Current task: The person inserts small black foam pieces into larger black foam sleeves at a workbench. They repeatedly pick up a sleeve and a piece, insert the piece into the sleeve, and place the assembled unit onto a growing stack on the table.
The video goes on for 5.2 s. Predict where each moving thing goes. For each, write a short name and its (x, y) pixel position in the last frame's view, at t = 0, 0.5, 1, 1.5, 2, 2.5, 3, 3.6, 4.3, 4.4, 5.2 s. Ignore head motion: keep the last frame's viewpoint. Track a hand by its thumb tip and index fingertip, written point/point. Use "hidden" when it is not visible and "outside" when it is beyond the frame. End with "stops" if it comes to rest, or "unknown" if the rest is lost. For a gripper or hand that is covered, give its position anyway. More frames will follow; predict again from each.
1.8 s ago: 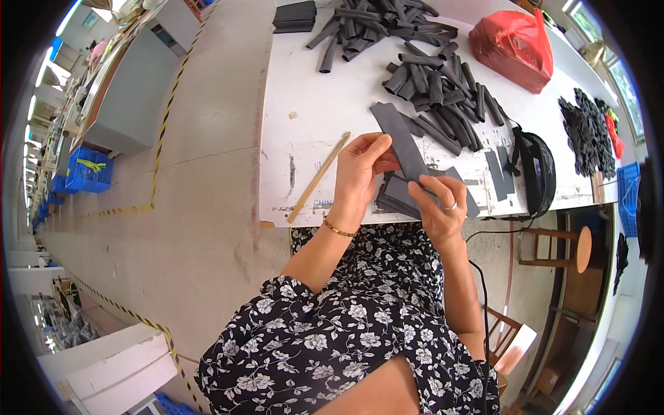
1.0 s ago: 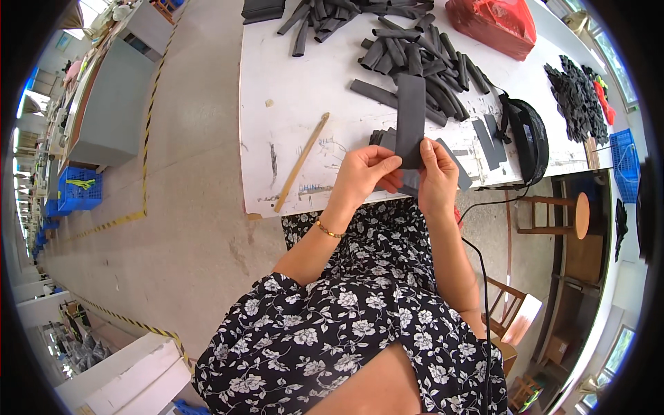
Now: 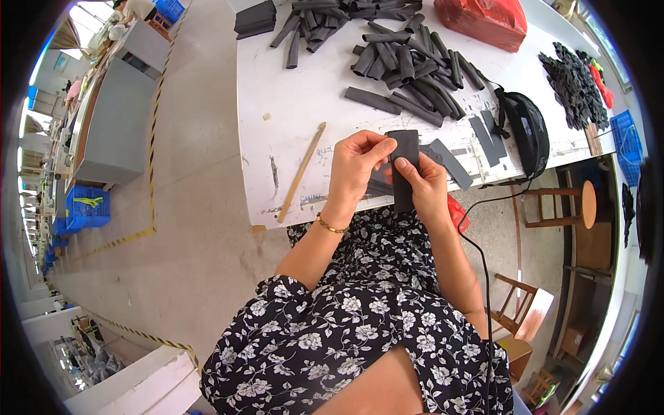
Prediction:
black foam sleeve: (404, 169) (388, 157) (409, 138) (400, 159) stops
black foam sleeve: (372, 101) (372, 101) (372, 101) (372, 101) (362, 98) (366, 110) (359, 113) (362, 119) (335, 117) (331, 116) (358, 128)
flat black foam insert strip: (451, 164) (451, 164) (452, 161) (452, 159) (465, 151) (441, 149) (438, 158) (436, 152) (395, 153) (396, 151) (392, 146)
left hand: (393, 142)/(391, 144) (367, 130)/(368, 135) (375, 127)/(370, 125) (366, 105)/(365, 101) (359, 98)/(352, 99) (366, 112)/(374, 107) (363, 108)/(364, 107) (372, 111)/(376, 113) (380, 120)/(394, 111) stops
right hand: (399, 159)/(393, 159) (387, 178)/(391, 174) (441, 152)/(436, 150) (452, 163)/(461, 156) (467, 161)/(466, 155) (424, 160)/(436, 155) (421, 169)/(429, 142) (417, 158)/(416, 140) (399, 168)/(406, 135) (406, 174)/(414, 144) (406, 164)/(411, 154)

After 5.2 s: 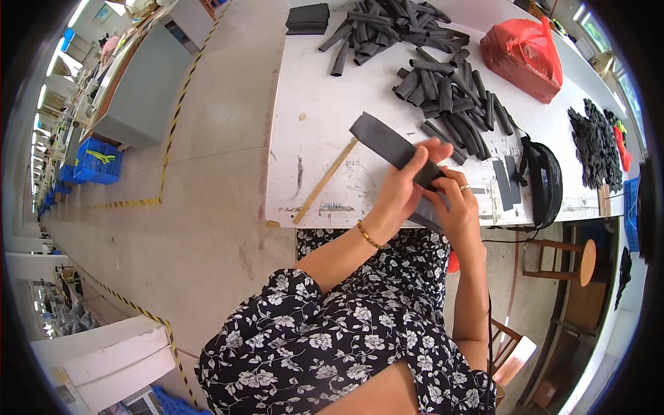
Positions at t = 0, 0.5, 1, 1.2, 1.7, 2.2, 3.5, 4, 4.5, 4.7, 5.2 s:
black foam sleeve: (394, 148) (397, 148) (411, 154) (413, 162) (410, 155) (413, 154) (420, 186) stops
black foam sleeve: (444, 142) (444, 142) (444, 142) (444, 142) (444, 142) (444, 142) (447, 146) (440, 136) (408, 118) (391, 115) (402, 128)
flat black foam insert strip: (502, 185) (502, 185) (502, 185) (502, 185) (502, 185) (502, 185) (501, 178) (469, 198) (466, 200) (467, 197) (459, 183)
flat black foam insert strip: (513, 179) (513, 179) (513, 179) (513, 179) (513, 179) (513, 179) (513, 179) (474, 199) stops
left hand: (415, 142)/(433, 141) (411, 140)/(431, 141) (378, 137)/(383, 132) (379, 148)/(383, 140) (377, 144)/(380, 136) (381, 142)/(385, 137) (436, 134)/(442, 135) (430, 142)/(426, 137) (400, 123)/(407, 120) (394, 124)/(399, 118) (406, 127)/(408, 125)
right hand: (431, 192)/(438, 184) (435, 185)/(439, 181) (445, 189)/(451, 184) (448, 192)/(453, 189) (455, 177)/(458, 178) (458, 166)/(459, 162) (509, 186)/(514, 186) (458, 211)/(472, 201) (463, 212)/(469, 205) (484, 201)/(488, 196) (450, 193)/(466, 180)

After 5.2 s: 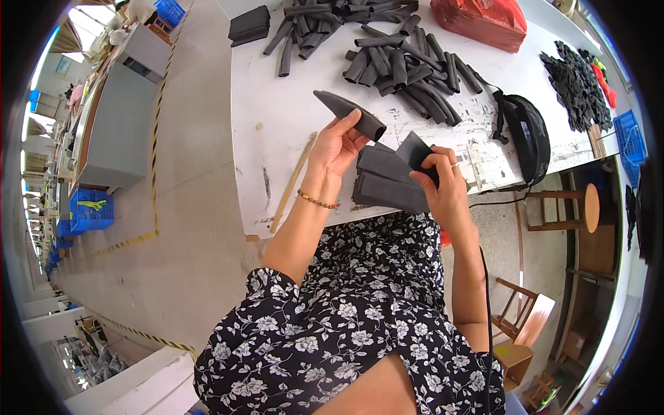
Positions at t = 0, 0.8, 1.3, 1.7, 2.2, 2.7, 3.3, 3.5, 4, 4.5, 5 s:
black foam sleeve: (351, 115) (355, 121) (343, 123) (338, 125) (346, 133) (342, 134) (359, 144) (360, 149) (365, 157) (400, 166) (400, 168)
flat black foam insert strip: (422, 159) (423, 149) (391, 162) (383, 155) hidden hidden hidden hidden hidden hidden hidden
flat black foam insert strip: (443, 177) (443, 177) (443, 177) (443, 177) (443, 177) (443, 177) (443, 177) (443, 177) (443, 177) (443, 177) (442, 164)
left hand: (355, 113)/(357, 110) (379, 126)/(378, 117) (384, 126)/(402, 130) (378, 127)/(398, 129) (353, 116)/(373, 111) (352, 118)/(372, 112) (337, 124)/(355, 108) (329, 134)/(333, 130) (330, 135)/(334, 131) (373, 152)/(363, 144) (386, 64)/(379, 71)
right hand: (416, 172)/(429, 154) (409, 156)/(410, 132) (390, 170)/(399, 152) (389, 168)/(395, 153) (397, 162)/(401, 157) (393, 161)/(397, 155) (403, 152)/(408, 151) (401, 162)/(410, 160) (404, 170)/(411, 168) (428, 165)/(431, 162) (441, 183)/(444, 173)

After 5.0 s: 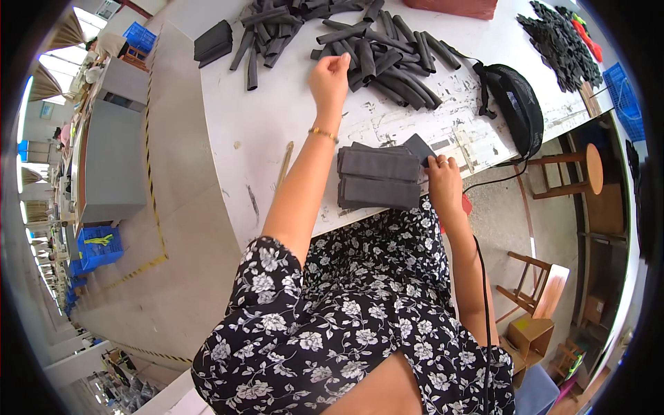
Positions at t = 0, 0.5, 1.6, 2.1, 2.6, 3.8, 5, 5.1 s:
black foam sleeve: (347, 55) (352, 70) (337, 124) (299, 131) (298, 144) (311, 148) (315, 169) (317, 168)
flat black foam insert strip: (425, 155) (443, 131) (400, 161) (348, 186) (337, 170) hidden hidden hidden
left hand: (351, 58)/(345, 66) (353, 71)/(357, 74) (346, 128)/(345, 120) (343, 130)/(363, 130) (328, 130)/(347, 124) (307, 133)/(326, 119) (269, 164)/(277, 157) (265, 166)/(275, 158)
right hand: (431, 171)/(433, 160) (434, 147)/(447, 134) (411, 152)/(400, 137) (373, 181)/(374, 159) (371, 173)/(371, 162) (371, 162)/(374, 156) (372, 175)/(370, 166) (373, 175)/(370, 166)

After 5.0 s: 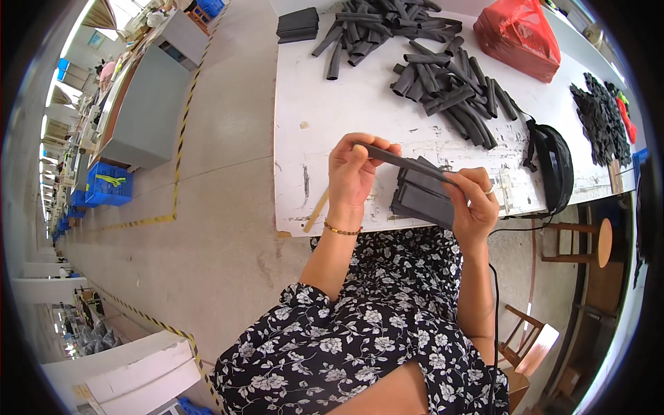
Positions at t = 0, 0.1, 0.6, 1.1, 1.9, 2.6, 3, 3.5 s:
black foam sleeve: (403, 163) (406, 163) (400, 168) (450, 173) (437, 187) (425, 207) (421, 211) (431, 178)
stack of flat black foam sleeves: (423, 194) (423, 194) (423, 194) (423, 194) (429, 197) (423, 210) (420, 212) (433, 181)
left hand: (362, 145)/(370, 141) (359, 145)/(369, 142) (354, 140)/(363, 139) (424, 149)/(420, 147) (420, 235)/(436, 219) (417, 239)/(421, 220) (407, 232)/(429, 185) (423, 197)/(435, 154)
right hand: (445, 185)/(449, 175) (446, 185)/(449, 176) (441, 184)/(443, 179) (482, 177)/(481, 176) (432, 188)/(442, 171) (427, 213)/(429, 187) (417, 229)/(433, 189) (431, 198)/(450, 164)

